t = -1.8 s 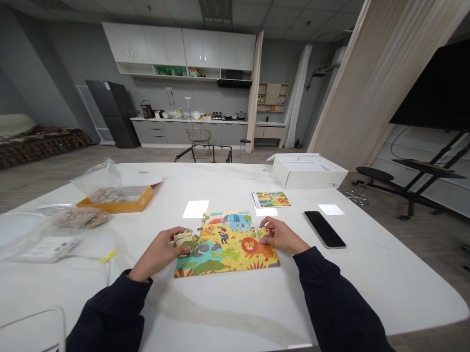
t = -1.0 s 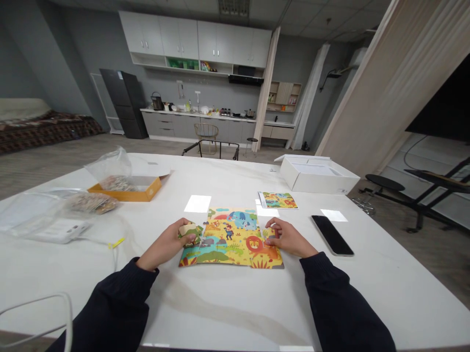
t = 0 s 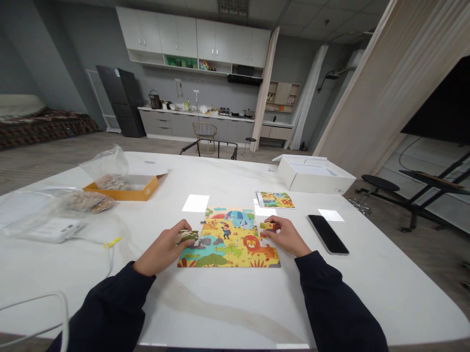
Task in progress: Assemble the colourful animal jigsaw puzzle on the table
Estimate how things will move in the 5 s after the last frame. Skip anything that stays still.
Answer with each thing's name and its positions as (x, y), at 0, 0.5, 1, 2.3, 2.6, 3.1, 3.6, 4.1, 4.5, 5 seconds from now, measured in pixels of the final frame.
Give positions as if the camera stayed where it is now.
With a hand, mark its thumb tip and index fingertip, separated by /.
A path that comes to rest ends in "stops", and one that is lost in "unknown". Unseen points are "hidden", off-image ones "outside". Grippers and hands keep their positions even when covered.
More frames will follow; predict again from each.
stack of jigsaw edge pieces: (188, 237) (230, 230) (190, 245) (184, 221) (224, 222) (198, 248) (201, 249) (206, 241) (218, 230) (214, 248)
left hand: (192, 238)/(189, 237) (237, 232)/(230, 225) (196, 250)/(200, 244) (197, 224)/(192, 217) (236, 225)/(232, 215) (202, 260)/(207, 242) (204, 259)/(210, 241) (212, 249)/(215, 223) (225, 225)/(224, 215) (220, 257)/(223, 235)
right hand: (263, 232)/(267, 228) (242, 229)/(239, 215) (269, 270)/(263, 241) (261, 221)/(259, 219) (242, 221)/(240, 208) (254, 276)/(249, 246) (258, 240)/(254, 247) (265, 226)/(256, 229) (234, 239)/(235, 211) (232, 259)/(237, 233)

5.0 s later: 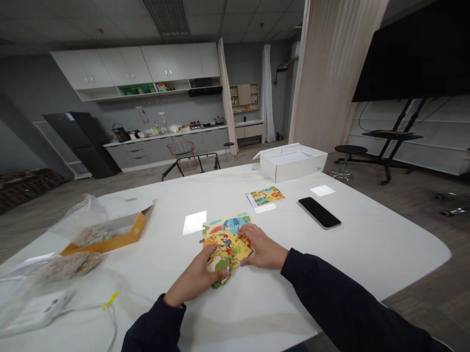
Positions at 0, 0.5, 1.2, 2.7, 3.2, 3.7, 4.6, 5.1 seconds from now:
stack of jigsaw edge pieces: (220, 266) (222, 267) (197, 231) (202, 234) (202, 230) (218, 236) (221, 236) (222, 236)
left hand: (227, 272)/(224, 249) (229, 275)/(227, 240) (205, 229)/(205, 226) (210, 233)/(206, 226) (207, 228)/(204, 221) (224, 234)/(221, 224) (226, 232)/(224, 223) (222, 230)/(222, 224)
right hand: (240, 270)/(237, 242) (242, 245)/(242, 237) (235, 235)/(233, 219) (244, 220)/(245, 212) (230, 232)/(235, 228) (234, 220)/(234, 218) (238, 217)/(237, 218) (238, 215)/(230, 217)

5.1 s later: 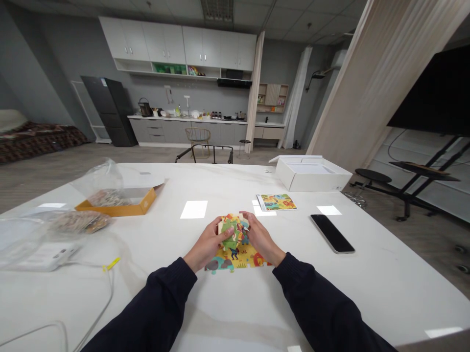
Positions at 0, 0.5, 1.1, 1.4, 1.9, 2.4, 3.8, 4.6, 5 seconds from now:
stack of jigsaw edge pieces: (230, 232) (213, 219) (220, 229) (222, 232) (239, 230) (245, 233) (199, 207) (193, 209) (193, 209)
yellow and blue animal jigsaw pieces: (238, 255) (238, 255) (238, 255) (238, 255) (238, 255) (238, 255) (238, 255) (238, 255) (248, 239)
left hand: (232, 225)/(232, 219) (215, 215)/(214, 212) (226, 226)/(225, 220) (226, 224)/(227, 222) (241, 222)/(235, 214) (252, 240)/(255, 215) (205, 214)/(200, 195) (220, 248)/(220, 232) (219, 248)/(219, 227)
right hand: (250, 214)/(240, 215) (234, 238)/(231, 226) (236, 233)/(238, 218) (233, 234)/(237, 215) (242, 218)/(238, 218) (244, 220)/(243, 224) (261, 214)/(260, 216) (254, 249)/(257, 231) (257, 246)/(260, 231)

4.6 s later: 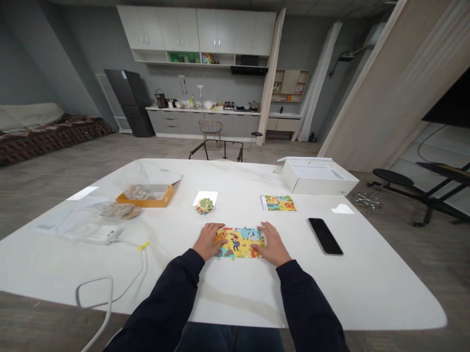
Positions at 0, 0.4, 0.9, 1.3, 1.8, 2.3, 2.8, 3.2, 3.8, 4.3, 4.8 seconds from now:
yellow and blue animal jigsaw pieces: (240, 242) (240, 241) (238, 243) (241, 242) (243, 234) (241, 232) (237, 234) (236, 232) (231, 232) stops
left hand: (225, 239)/(225, 227) (224, 239)/(225, 222) (226, 240)/(224, 228) (226, 234)/(223, 232) (227, 231)/(225, 234) (235, 223)/(232, 222) (229, 221)/(228, 213) (234, 221)/(232, 215) (230, 220)/(229, 216) stops
right hand: (253, 243)/(257, 228) (256, 241)/(259, 229) (252, 237)/(254, 236) (252, 231)/(252, 227) (250, 222)/(251, 220) (247, 223)/(246, 221) (250, 221)/(251, 218) (247, 220)/(248, 222) (239, 247)/(238, 231) (239, 235)/(240, 220) (234, 246)/(237, 228)

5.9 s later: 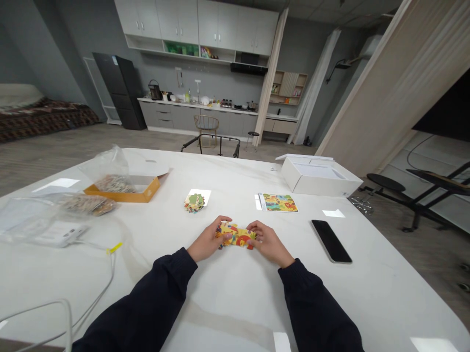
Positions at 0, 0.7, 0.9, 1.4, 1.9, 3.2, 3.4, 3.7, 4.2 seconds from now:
yellow and blue animal jigsaw pieces: (237, 236) (237, 233) (242, 235) (246, 237) (255, 223) (247, 203) stops
green and cream jigsaw piece: hidden hidden hidden hidden hidden (194, 200) (197, 199) (195, 200) (236, 232)
left hand: (234, 234)/(232, 225) (234, 226)/(233, 221) (238, 231)/(240, 221) (243, 245)/(259, 224) (254, 227)/(265, 216) (196, 203)/(189, 194) (201, 203)/(194, 199) (199, 204)/(193, 200) (230, 239)/(234, 219)
right hand: (246, 242)/(247, 232) (242, 224)/(233, 224) (240, 225)/(234, 226) (244, 229)/(247, 219) (262, 215)/(259, 212) (255, 213)/(254, 212) (253, 212)/(251, 211) (255, 213)/(254, 212) (248, 217)/(245, 215)

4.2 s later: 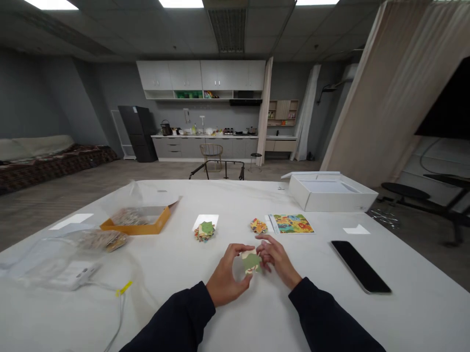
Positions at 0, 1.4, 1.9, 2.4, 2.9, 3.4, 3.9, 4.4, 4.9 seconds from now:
green and cream jigsaw piece: (251, 262) (226, 255) stops
green jigsaw piece: (207, 228) (207, 228) (207, 228) (209, 231) (218, 235) (249, 262) (255, 256) (289, 254) (288, 251)
left hand: (245, 270)/(248, 247) (221, 257)/(221, 246) (209, 233)/(202, 224) (211, 236)/(206, 230) (218, 244)/(217, 228) (242, 269)/(242, 246) (238, 267)/(236, 245) (228, 261)/(229, 247) (218, 265)/(228, 243)
right hand: (262, 243)/(258, 241) (256, 247)/(256, 251) (256, 248)/(256, 251) (257, 248)/(256, 251) (256, 247)/(254, 249) (251, 251)/(254, 252) (258, 247)/(261, 243) (290, 249)/(290, 242) (287, 255)/(287, 241)

